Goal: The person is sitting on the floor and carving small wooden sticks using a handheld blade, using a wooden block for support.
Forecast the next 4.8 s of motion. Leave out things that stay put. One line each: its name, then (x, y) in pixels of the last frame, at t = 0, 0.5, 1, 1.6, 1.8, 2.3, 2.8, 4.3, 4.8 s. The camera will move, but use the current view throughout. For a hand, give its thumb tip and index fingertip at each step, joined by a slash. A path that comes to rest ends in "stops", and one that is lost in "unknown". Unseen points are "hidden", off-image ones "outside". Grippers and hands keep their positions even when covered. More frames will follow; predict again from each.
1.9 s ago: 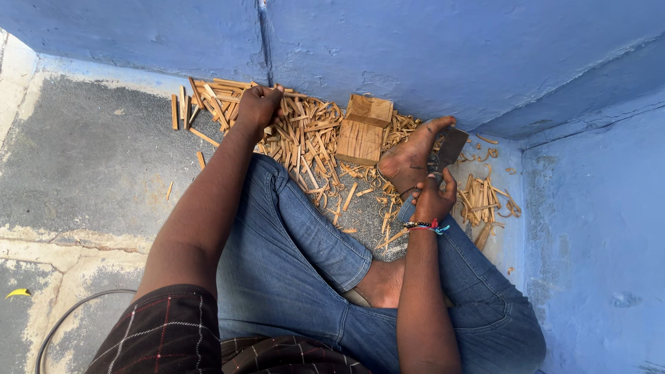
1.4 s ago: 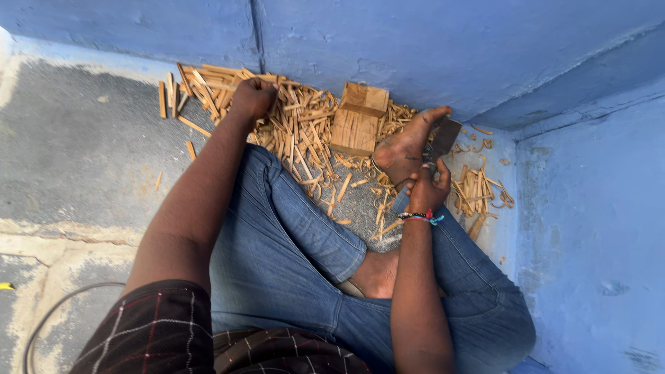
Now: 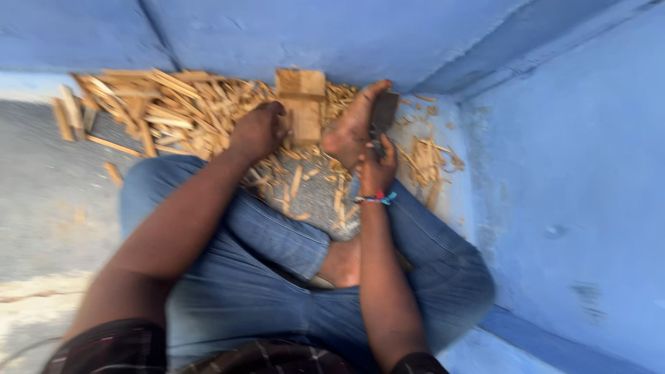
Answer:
wide flat metal chisel: (380, 121) (378, 120) (381, 122) (332, 163) (325, 164) (295, 157) (297, 150) (316, 127) (339, 149)
left hand: (289, 131)/(281, 113) (284, 141)/(288, 123) (283, 137)/(289, 124) (295, 140)/(293, 124) (296, 143)/(297, 120) (328, 195)/(319, 194) (329, 190)/(319, 191) (292, 99)/(293, 111) (296, 143)/(302, 131)
right hand: (368, 145)/(380, 135) (362, 145)/(375, 134) (369, 149)/(381, 136) (324, 200)/(333, 182) (315, 204)/(327, 181) (301, 213)/(301, 211) (297, 205)/(297, 207) (314, 163)/(322, 144) (332, 180)/(343, 159)

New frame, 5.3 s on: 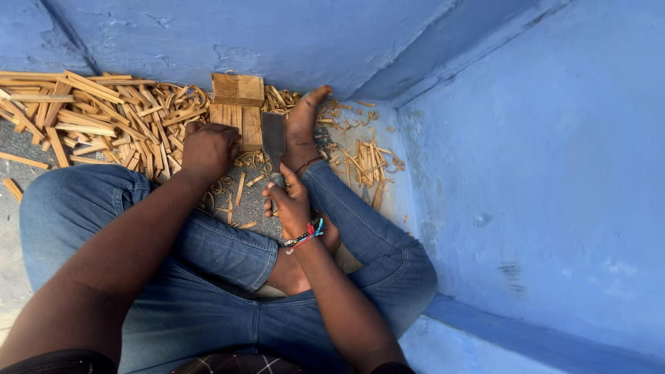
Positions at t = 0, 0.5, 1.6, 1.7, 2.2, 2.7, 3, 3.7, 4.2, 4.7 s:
wide flat metal chisel: (274, 149) (265, 156) (255, 153) (265, 157) (268, 154) (270, 159) (255, 162) (270, 164) (256, 160) (245, 155)
left hand: (239, 146)/(238, 140) (235, 147)/(234, 136) (229, 146)/(223, 140) (239, 152)/(235, 146) (244, 144)/(243, 136) (257, 153)/(256, 142) (287, 194)/(283, 190) (244, 147)/(245, 138) (286, 190)/(281, 189) (287, 185)/(277, 188)
right hand: (270, 186)/(279, 165) (258, 191)/(268, 170) (249, 183)/(257, 164) (257, 186)/(265, 168) (261, 185)/(269, 169) (266, 199)/(277, 173) (265, 215)/(268, 203) (268, 202)/(277, 178) (264, 216)/(267, 209) (256, 209)/(260, 213)

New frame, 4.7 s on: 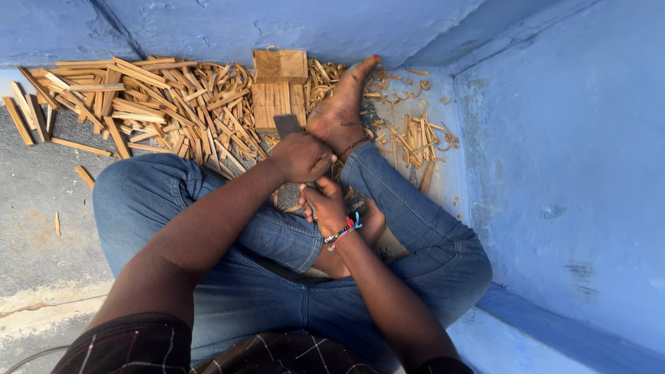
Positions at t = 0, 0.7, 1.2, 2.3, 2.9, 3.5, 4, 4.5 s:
wide flat metal chisel: (289, 129) (295, 130) (368, 98) (329, 130) (292, 134) (289, 100) (309, 100) (359, 123)
small wooden stick: (285, 101) (288, 100) (290, 99) (287, 85) (288, 96) hidden hidden (289, 80)
left hand: (332, 161)/(321, 164) (306, 105)/(308, 103) (279, 109)/(286, 86) (289, 119)/(297, 95) (328, 172)/(327, 171) (328, 124)/(326, 125) (291, 77)/(293, 77) (288, 113)/(296, 98)
right hand: (301, 186)/(304, 189) (290, 141)/(291, 131) (344, 132)/(350, 123) (319, 169)/(334, 141) (298, 191)/(300, 192) (292, 156)/(293, 153) (304, 146)/(319, 121) (347, 150)/(351, 133)

